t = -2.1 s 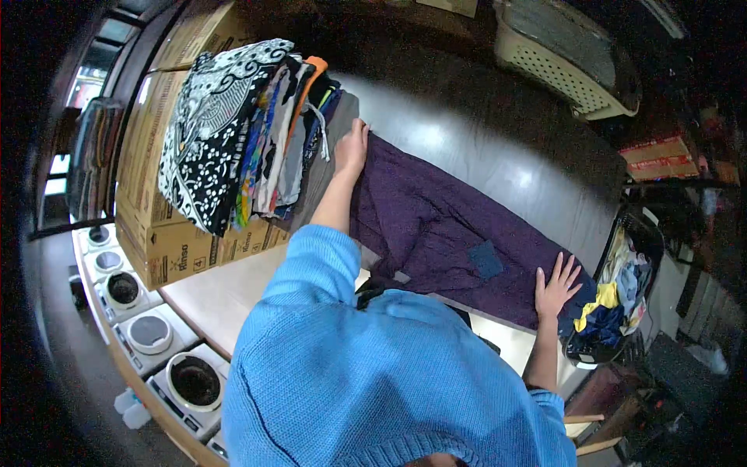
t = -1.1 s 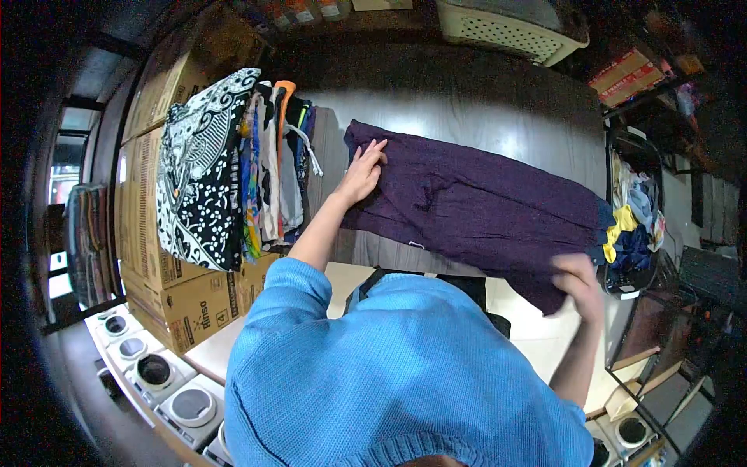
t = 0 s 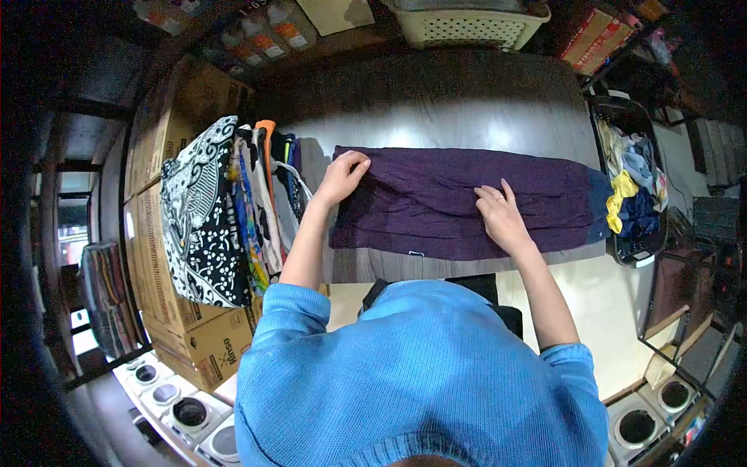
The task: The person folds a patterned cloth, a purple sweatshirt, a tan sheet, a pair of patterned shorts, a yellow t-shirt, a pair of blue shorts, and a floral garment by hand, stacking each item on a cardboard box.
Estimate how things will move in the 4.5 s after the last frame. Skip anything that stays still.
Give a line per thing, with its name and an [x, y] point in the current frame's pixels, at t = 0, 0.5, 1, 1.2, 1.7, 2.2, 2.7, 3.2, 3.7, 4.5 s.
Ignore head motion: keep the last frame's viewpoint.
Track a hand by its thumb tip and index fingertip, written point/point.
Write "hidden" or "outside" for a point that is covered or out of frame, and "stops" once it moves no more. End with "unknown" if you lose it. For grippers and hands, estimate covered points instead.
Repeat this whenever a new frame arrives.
purple sweatshirt: [465, 203] [471, 204] [470, 204] [467, 202] [464, 199] [437, 205] [462, 204] [449, 203] [404, 227] [410, 207]
left hand: [367, 164]/[365, 163] [371, 168]/[366, 168] [368, 164]/[364, 164] [372, 162]/[367, 162] [384, 172]/[378, 161] [397, 218]/[387, 189] [477, 225]/[448, 190] [513, 220]/[501, 191] [440, 229]/[464, 213] [449, 248]/[456, 243]
right hand: [489, 210]/[483, 204] [568, 204]/[563, 190] [619, 228]/[621, 223] [591, 234]/[592, 228] [464, 226]/[470, 195] [547, 199]/[552, 179] [583, 197]/[587, 185] [567, 197]/[577, 171] [428, 165]/[426, 162] [477, 150]/[485, 141]

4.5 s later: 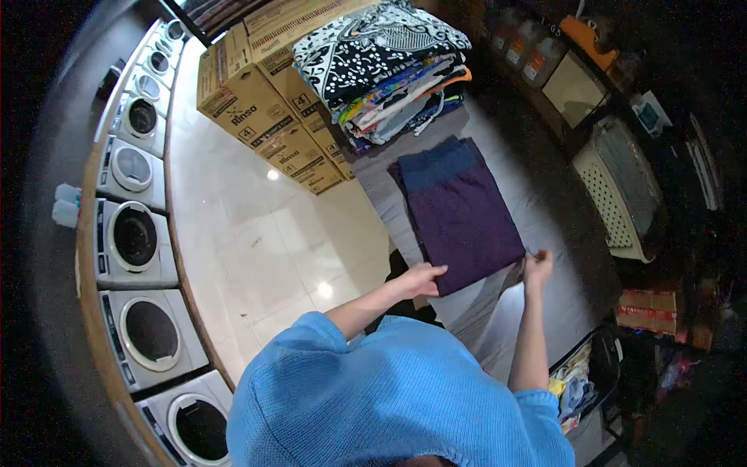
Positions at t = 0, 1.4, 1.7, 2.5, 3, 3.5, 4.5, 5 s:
purple sweatshirt: [459, 216] [373, 74] [361, 0] [356, 35] [379, 51] [386, 33] [374, 42] [374, 42]
tan and cream patterned pants: [577, 364] [577, 364] [577, 364] [577, 364] [577, 364] [577, 364] [577, 364] [588, 396]
left hand: [446, 262]/[448, 268] [359, 34]/[397, 59] outside/[349, 8] [319, 14]/[319, 2] [413, 30]/[418, 5] [383, 54]/[371, 27] [474, 306]/[478, 261] [483, 308]/[494, 264]
right hand: [526, 249]/[535, 252] [375, 72]/[422, 54] [346, 3]/outside [356, 59]/[377, 65] [357, 118]/[372, 119] [542, 372]/[566, 377] [545, 425]/[555, 426] [602, 405]/[602, 401]

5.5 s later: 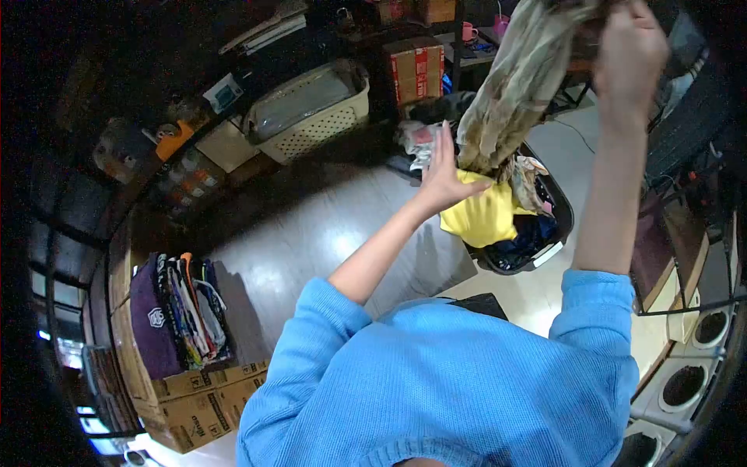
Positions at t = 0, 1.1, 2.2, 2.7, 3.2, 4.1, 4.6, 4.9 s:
tan and cream patterned pants: [514, 88] [336, 271] [279, 274] [233, 275] [217, 300] [157, 201] [176, 213] [171, 217]
left hand: [485, 185]/[440, 123] [295, 343]/[278, 320] [238, 297]/[241, 272] [205, 285]/[205, 264] [168, 264]/[182, 269] [77, 229]/[83, 217] [96, 247]/[103, 251] [88, 265]/[91, 259]
right hand: [612, 1]/outside [478, 175]/[475, 172] [245, 292]/[235, 270] [190, 245]/[187, 247] [174, 284]/[166, 256] [207, 62]/[182, 60] [248, 24]/[223, 38] [245, 8]/[231, 12]

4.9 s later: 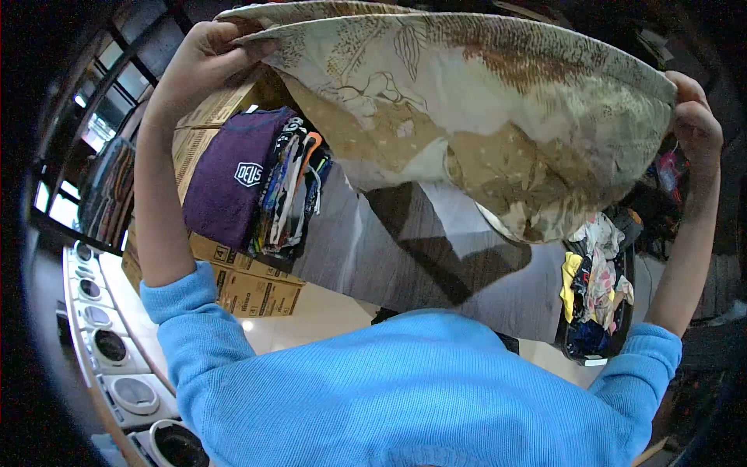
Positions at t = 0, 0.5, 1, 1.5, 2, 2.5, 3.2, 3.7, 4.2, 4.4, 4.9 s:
tan and cream patterned pants: [467, 123] [454, 151] [470, 186] [500, 115] [562, 208] [582, 178] [632, 196] [555, 166] [428, 242] [427, 239] [446, 243]
left hand: [261, 52]/[268, 50] [300, 58]/[300, 1] [344, 72]/[345, 80] [202, 49]/[206, 26] [624, 42]/[622, 31] unknown
right hand: [679, 98]/[661, 73] [667, 99]/[656, 71] [647, 115]/[643, 111] [710, 137]/[718, 125] [605, 88]/[587, 85] [587, 193]/[563, 208] [686, 256]/[691, 226] [650, 131]/[649, 118] [465, 238]/[471, 214] [461, 261]/[467, 239] [473, 259]/[486, 239]

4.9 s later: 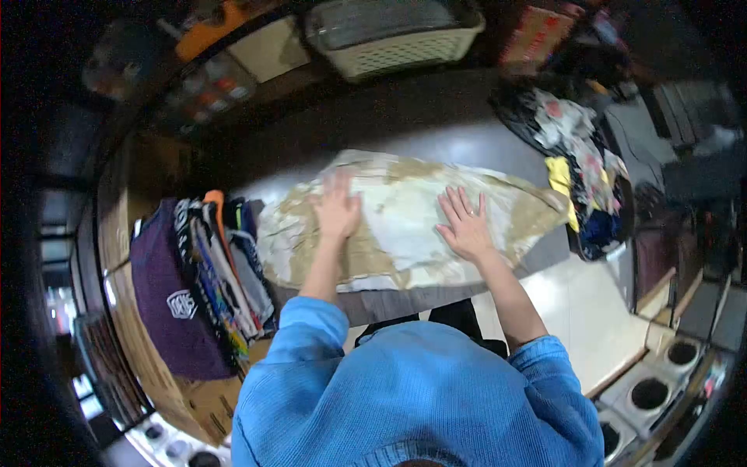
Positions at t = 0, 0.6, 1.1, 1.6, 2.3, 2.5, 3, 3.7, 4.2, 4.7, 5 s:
tan and cream patterned pants: [403, 224] [396, 210] [419, 230] [432, 225] [427, 235] [422, 235] [420, 227] [378, 259] [373, 236] [376, 267] [376, 296]
left hand: [358, 195]/[345, 173] [368, 271]/[350, 237] [366, 279]/[373, 248] [367, 278]/[374, 251] [361, 301]/[363, 272] [362, 292]/[365, 267] [443, 263]/[421, 241] [425, 284]/[441, 262] [440, 275]/[429, 272] [455, 330]/[442, 314] [378, 346]/[369, 334]
right hand: [441, 227]/[444, 197] [510, 182]/[526, 175] [577, 202]/[589, 211] [554, 213]/[557, 221] [569, 242]/[579, 237] [551, 237]/[571, 226] [567, 228]/[572, 223] [353, 206]/[350, 182] [449, 194]/[445, 180] [481, 227]/[465, 229] [435, 215]/[425, 213]

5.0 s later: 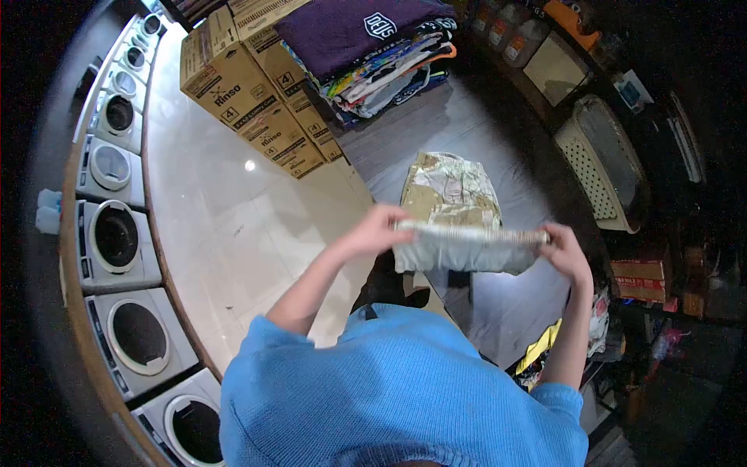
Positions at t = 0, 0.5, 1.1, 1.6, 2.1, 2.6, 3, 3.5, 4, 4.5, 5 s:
tan and cream patterned pants: [461, 222] [457, 192] [461, 195] [446, 201] [444, 208] [446, 205] [436, 200] outside [328, 11] [350, 17] [360, 14]
left hand: [416, 238]/[419, 227] [438, 214]/[442, 182] [408, 209]/[431, 192] [403, 183]/[398, 183] [391, 190]/[385, 166] [405, 202]/[395, 175] [412, 189]/[412, 189] outside [298, 32]/[292, 34] [340, 4]/outside [352, 12]/outside
right hand: [538, 248]/[535, 240] [461, 202]/[476, 182] [460, 206]/[480, 192] [449, 234]/[468, 213] [467, 222]/[477, 215] [469, 210]/[491, 205] [466, 202]/[472, 207] outside outside [342, 2]/outside [442, 2]/outside

